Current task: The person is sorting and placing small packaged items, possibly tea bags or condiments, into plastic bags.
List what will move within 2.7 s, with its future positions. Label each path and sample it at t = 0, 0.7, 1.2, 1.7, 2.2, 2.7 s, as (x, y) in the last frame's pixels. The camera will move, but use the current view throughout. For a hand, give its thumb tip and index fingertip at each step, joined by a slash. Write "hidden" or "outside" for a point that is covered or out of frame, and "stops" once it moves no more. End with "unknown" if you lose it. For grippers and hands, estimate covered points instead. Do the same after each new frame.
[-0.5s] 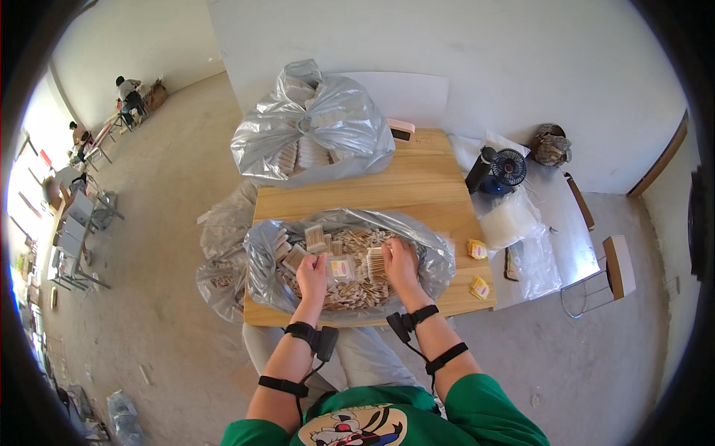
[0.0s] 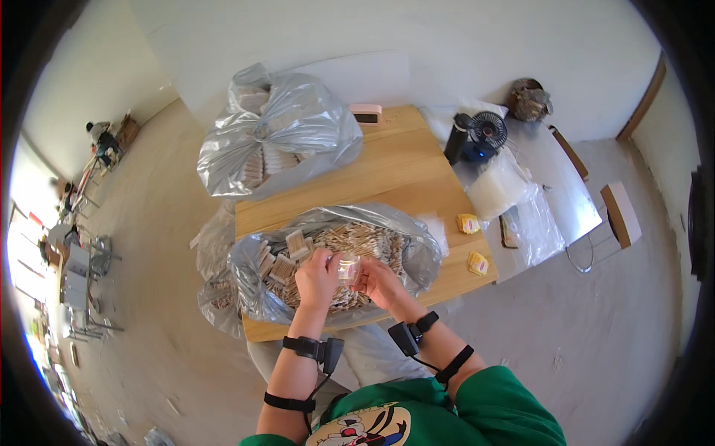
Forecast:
small clear plastic bag: (347, 270) (333, 266) (382, 272) (445, 268) (430, 227) hidden
yellow paper label: (347, 270) (438, 255) (477, 259) (479, 264) (479, 264) hidden
left hand: (339, 255)/(330, 258) (314, 249)/(311, 262) (357, 249)/(361, 261) (348, 251)/(348, 266) (278, 282)/(274, 280) (289, 273)/(278, 259)
right hand: (368, 258)/(360, 263) (445, 256)/(442, 249) (476, 258)/(483, 253) (453, 259)/(455, 254) (435, 241)/(435, 227) (458, 234)/(458, 224)

